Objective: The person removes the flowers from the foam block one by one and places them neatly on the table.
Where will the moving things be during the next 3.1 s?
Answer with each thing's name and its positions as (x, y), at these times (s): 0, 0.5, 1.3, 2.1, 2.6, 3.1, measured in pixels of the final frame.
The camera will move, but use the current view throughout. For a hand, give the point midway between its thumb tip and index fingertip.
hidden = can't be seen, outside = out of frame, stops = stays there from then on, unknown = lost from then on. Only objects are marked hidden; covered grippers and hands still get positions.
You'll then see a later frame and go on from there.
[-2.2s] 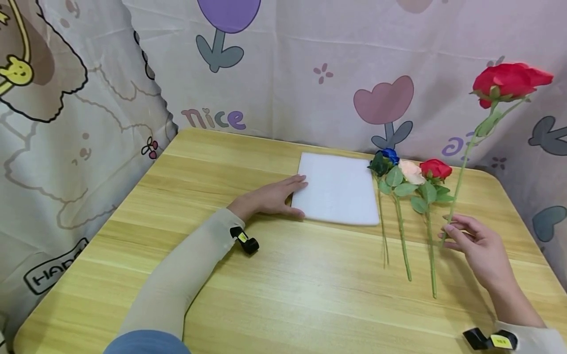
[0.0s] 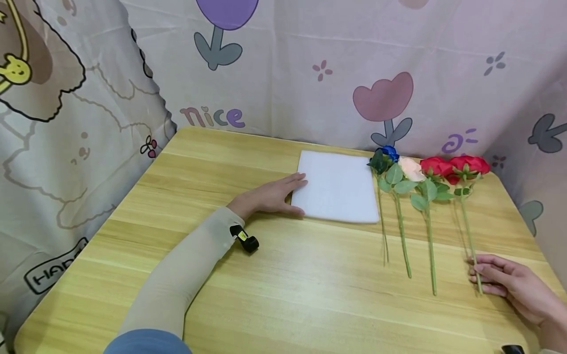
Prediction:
large red rose with long green stem: (464, 211) (460, 217) (459, 218) stops
right hand: (475, 265) (474, 263) (472, 266) (467, 266) (466, 264) (465, 254)

